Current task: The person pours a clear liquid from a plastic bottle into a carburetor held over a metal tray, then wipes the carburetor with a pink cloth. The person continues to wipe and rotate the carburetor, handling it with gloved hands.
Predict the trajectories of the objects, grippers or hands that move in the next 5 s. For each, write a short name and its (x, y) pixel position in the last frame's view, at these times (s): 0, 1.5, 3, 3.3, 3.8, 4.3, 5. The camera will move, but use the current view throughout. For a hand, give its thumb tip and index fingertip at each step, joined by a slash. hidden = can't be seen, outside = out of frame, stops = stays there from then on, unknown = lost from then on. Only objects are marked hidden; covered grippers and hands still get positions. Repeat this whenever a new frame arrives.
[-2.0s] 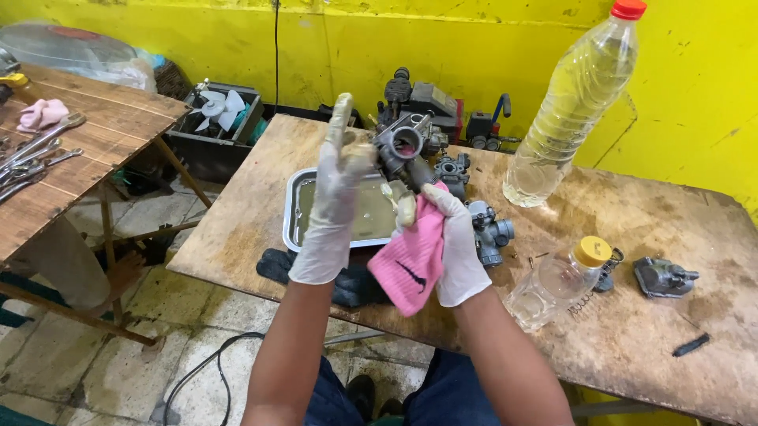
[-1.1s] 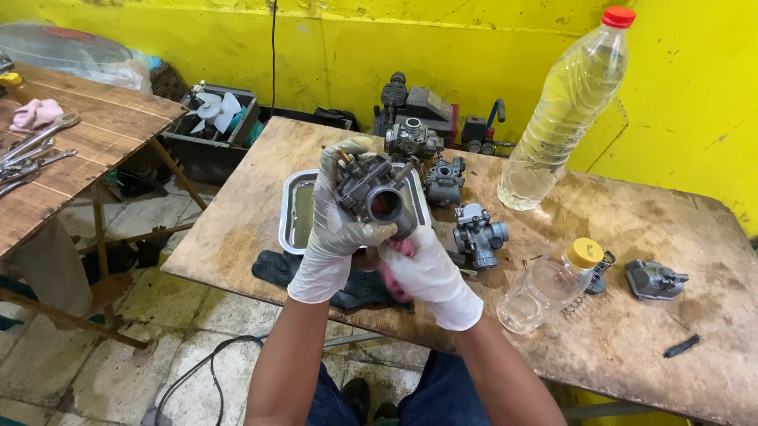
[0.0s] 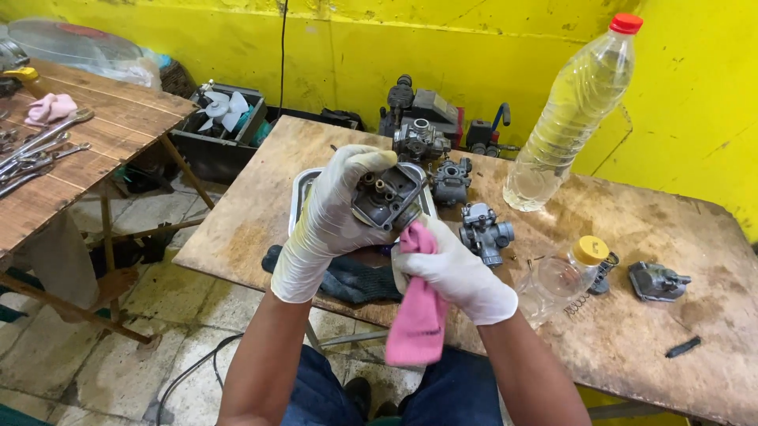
grey metal carburetor body: (388, 196) (349, 215) (358, 205) (343, 184) (351, 202) (408, 246) (394, 300)
pink cloth with black logo: (417, 296) (401, 264) (418, 227) (411, 247) (545, 294) (441, 258) (413, 364)
left hand: (415, 224)/(391, 154) (283, 195)/(333, 139) (348, 228)/(369, 161) (335, 189)/(344, 154) (318, 188)/(349, 169) (371, 235)/(412, 209) (355, 267)/(381, 257)
right hand: (399, 270)/(392, 232) (380, 271)/(384, 267) (431, 198)/(412, 181) (420, 216)/(409, 192) (576, 294)/(602, 254) (434, 272)/(440, 236) (435, 317)/(428, 287)

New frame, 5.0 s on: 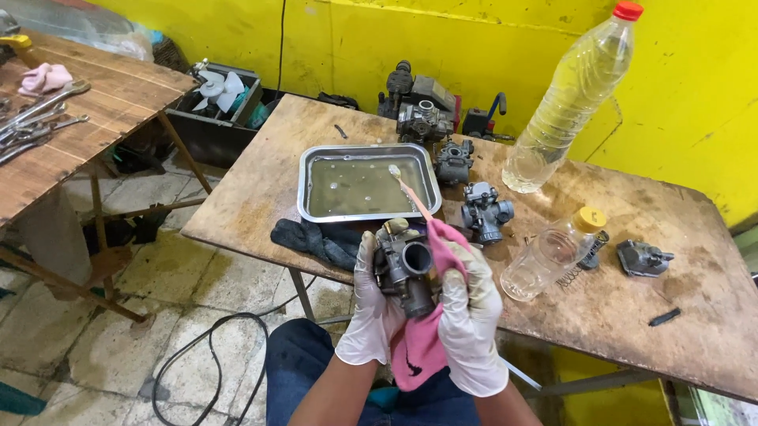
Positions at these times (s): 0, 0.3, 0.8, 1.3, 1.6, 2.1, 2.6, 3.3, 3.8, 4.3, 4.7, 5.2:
grey metal carburetor body: (404, 265) (401, 270) (387, 259) (396, 245) (398, 240) (382, 241) (387, 254) (396, 258) (371, 248) (390, 251) (375, 239) (380, 237)
pink cloth with black logo: (429, 314) (447, 260) (411, 252) (387, 266) (397, 276) (412, 281) (418, 265) (418, 329) (411, 265) (409, 312) (406, 265) (394, 266)
left hand: (368, 233)/(392, 225) (369, 238)/(388, 225) (367, 237)/(375, 227) (350, 236)/(374, 219) (357, 234)/(371, 219) (335, 229)/(342, 212) (344, 244)/(356, 228) (353, 245)/(360, 233) (330, 239)/(349, 224) (344, 253)/(344, 239) (339, 247)/(331, 235) (337, 235)/(341, 226)
right hand: (450, 271)/(443, 245) (447, 269)/(439, 244) (429, 274)/(404, 253) (398, 289)/(398, 260) (405, 296)/(400, 271) (405, 294)/(410, 267) (418, 273)/(418, 253) (433, 246)/(402, 269) (412, 277)/(417, 246) (440, 251)/(411, 249) (403, 275)/(413, 272) (388, 276)/(382, 257)

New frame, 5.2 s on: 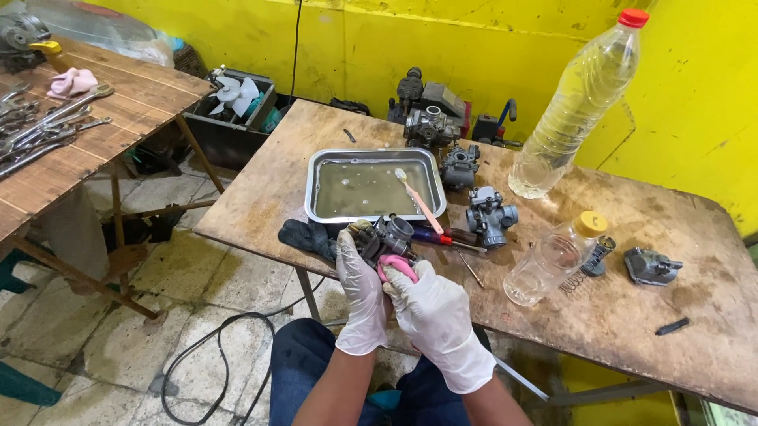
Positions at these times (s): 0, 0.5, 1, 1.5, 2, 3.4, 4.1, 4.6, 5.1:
pink cloth with black logo: (397, 269) (415, 277) (413, 298) (409, 285) (384, 269) (405, 292) (413, 287) (411, 260) (418, 305)
left hand: (343, 237)/(347, 228) (345, 223)/(349, 216) (332, 239)/(333, 234) (333, 239)/(331, 235) (335, 238)/(339, 225) (338, 248)/(362, 222) (333, 250)/(345, 233) (346, 246)/(372, 224) (347, 226)/(377, 217)
right hand: (390, 278)/(385, 259) (407, 260)/(412, 245) (425, 250)/(412, 248) (401, 263)/(407, 256) (381, 284)/(373, 259) (393, 285)/(393, 278) (410, 285)/(415, 274) (403, 274)/(401, 266) (442, 269)/(443, 258)

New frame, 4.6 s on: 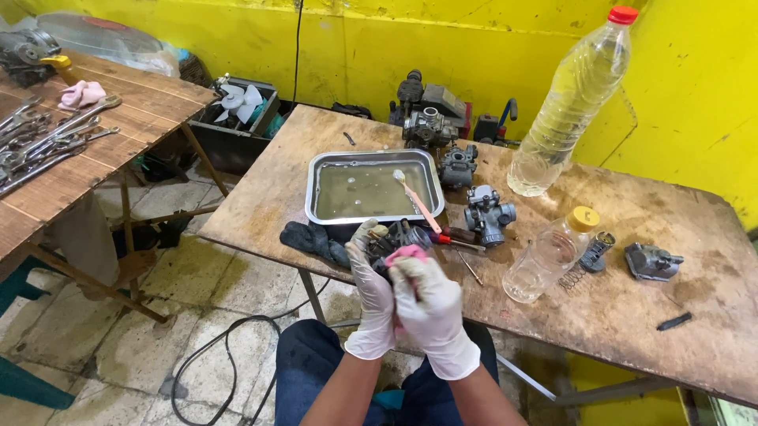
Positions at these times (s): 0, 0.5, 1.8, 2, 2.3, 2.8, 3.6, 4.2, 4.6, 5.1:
grey metal carburetor body: (397, 245) (388, 245) (379, 245) (387, 242) (384, 249) (367, 246) (345, 253) (369, 246) (376, 231) (377, 232)
pink cloth with black logo: (406, 258) (416, 303) (410, 310) (404, 311) (408, 313) (457, 329) (650, 291) (613, 297) stops
left hand: (344, 247)/(370, 225) (345, 227)/(374, 218) (339, 229)/(365, 220) (344, 228)/(372, 218) (344, 229)/(369, 224) (331, 226)/(358, 218) (309, 236)/(337, 226) (319, 230)/(338, 225) (341, 223)/(343, 213) (359, 234)/(365, 199)
right hand: (400, 273)/(397, 265) (440, 268)/(440, 256) (413, 277)/(412, 264) (406, 274)/(406, 265) (406, 271)/(404, 259) (468, 299)/(466, 283) (699, 263)/(682, 263) (443, 282)/(450, 247) (383, 264)/(392, 244) (391, 258)/(394, 251)

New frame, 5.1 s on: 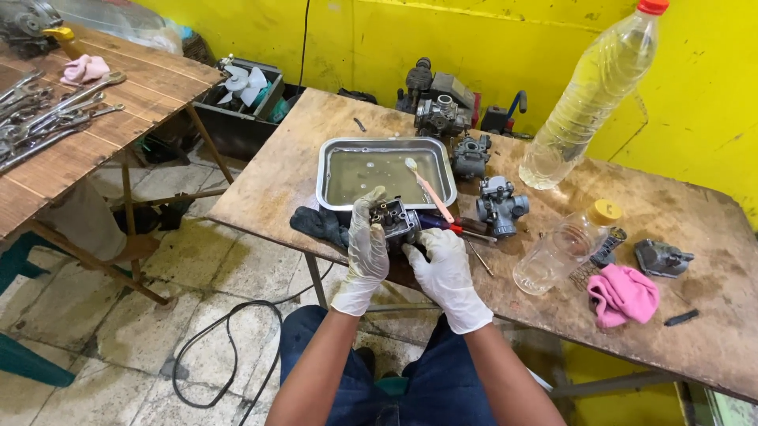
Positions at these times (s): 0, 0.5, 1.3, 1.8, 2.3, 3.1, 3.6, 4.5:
grey metal carburetor body: (393, 222) (390, 223) (395, 225) (374, 219) (375, 219) (408, 243) (402, 244) (402, 253)
left hand: (376, 223)/(381, 188) (372, 240)/(367, 182) (418, 244)/(387, 194) (395, 225)/(366, 201) (393, 227)/(364, 198) (361, 208)/(340, 162) (354, 158)/(365, 158) (313, 135)/(322, 133)
right hand: (402, 248)/(405, 242) (406, 246)/(406, 242) (407, 241)/(411, 237) (413, 247)/(410, 235) (403, 221)/(405, 190) (401, 261)/(427, 223) (395, 259)/(422, 220) (397, 265)/(423, 231)

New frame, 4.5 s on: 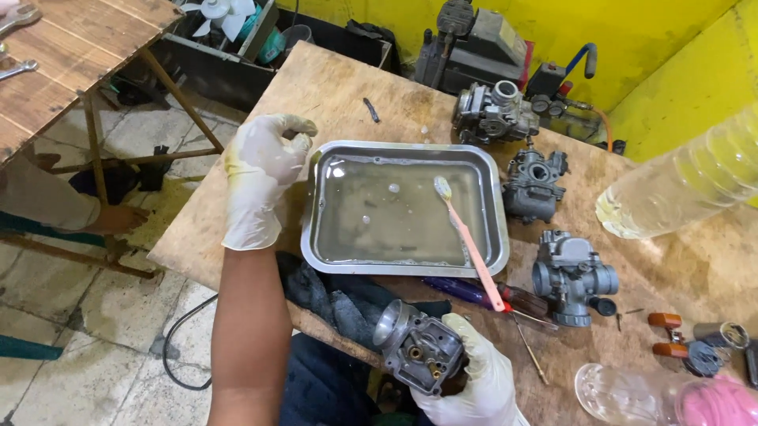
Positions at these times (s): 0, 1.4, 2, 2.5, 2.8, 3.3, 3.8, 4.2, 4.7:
grey metal carburetor body: (420, 348) (446, 322) (447, 340) (443, 348) (441, 353) (446, 351) (424, 349) (425, 347) (418, 339)
small clear bottle with yellow cap: (640, 400) (640, 400) (640, 400) (634, 395) (614, 404) (643, 424) stops
left hand: (302, 139)/(315, 132) outside/(522, 317) (465, 347)/(473, 320) (463, 352)/(465, 331) (462, 355)/(459, 332) (465, 358)/(464, 331) (445, 352)/(431, 303) (443, 351)/(430, 302) (446, 348)/(407, 272)
right hand: (412, 362)/(454, 318) (427, 344)/(469, 288) (460, 411)/(497, 381) (562, 409)/(609, 391) outside/(608, 382) (581, 298)/(597, 289) (712, 352)/(703, 329) outside (464, 399)/(464, 375)

